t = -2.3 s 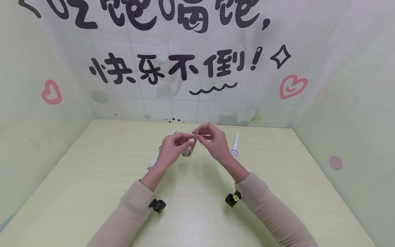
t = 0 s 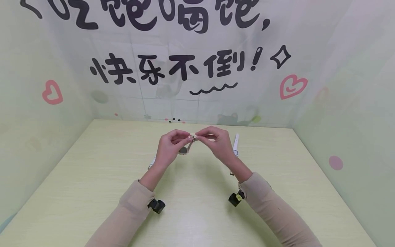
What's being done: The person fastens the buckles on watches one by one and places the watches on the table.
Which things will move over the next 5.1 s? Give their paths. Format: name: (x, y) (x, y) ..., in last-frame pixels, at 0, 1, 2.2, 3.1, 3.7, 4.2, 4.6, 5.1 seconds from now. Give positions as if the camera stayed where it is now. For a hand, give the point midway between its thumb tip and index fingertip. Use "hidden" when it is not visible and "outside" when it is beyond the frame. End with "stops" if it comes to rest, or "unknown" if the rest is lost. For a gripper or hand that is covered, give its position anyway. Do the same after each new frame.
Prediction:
beige strap watch: (185, 149) (184, 149) (185, 150) (186, 153) (191, 153) (194, 149) stops
left hand: (185, 137) (185, 137) (186, 139) (187, 143) (187, 142) (188, 143) (185, 142) (183, 144)
right hand: (191, 136) (191, 138) (189, 140) (188, 145) (191, 143) (190, 142) (188, 144) (183, 145)

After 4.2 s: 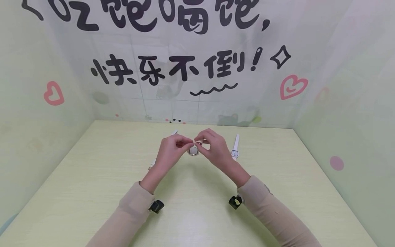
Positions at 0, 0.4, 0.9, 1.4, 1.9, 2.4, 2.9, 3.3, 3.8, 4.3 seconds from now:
left hand: (188, 144) (185, 143) (183, 145) (181, 145) (180, 144) (182, 140) stops
right hand: (190, 142) (188, 144) (184, 145) (183, 146) (185, 145) (187, 144) (186, 144) (186, 144) (186, 143) (188, 140)

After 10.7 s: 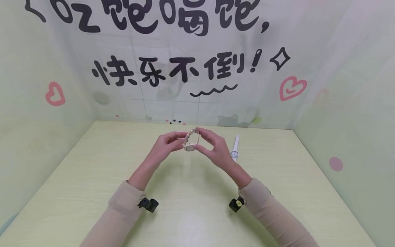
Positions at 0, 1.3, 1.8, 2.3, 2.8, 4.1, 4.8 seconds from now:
beige strap watch: (190, 145) (188, 150) (188, 158) stops
pale blue strap watch: hidden (167, 141) (167, 141) (167, 141) (167, 141) (150, 156) (149, 150)
left hand: (181, 137) (180, 146) (181, 153) (181, 155) (181, 155) (150, 160) (151, 153)
right hand: (189, 137) (184, 145) (184, 153) (185, 154) (185, 153) (172, 150) (174, 148)

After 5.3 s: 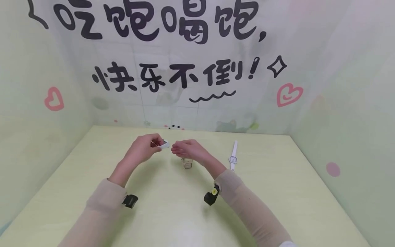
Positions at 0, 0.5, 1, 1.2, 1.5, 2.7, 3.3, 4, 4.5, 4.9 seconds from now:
pale blue strap watch: (165, 145) (191, 147) (188, 151) (188, 153) (191, 149) (186, 143) (189, 142) (187, 146) (187, 149) (186, 150)
left hand: (157, 148) (169, 152) (168, 157) (168, 158) (168, 157) (162, 133) (160, 128) (161, 129) stops
right hand: (169, 144) (170, 140) (178, 138) (181, 137) (186, 135) (193, 129) (191, 130) (189, 133) (188, 135) (187, 136)

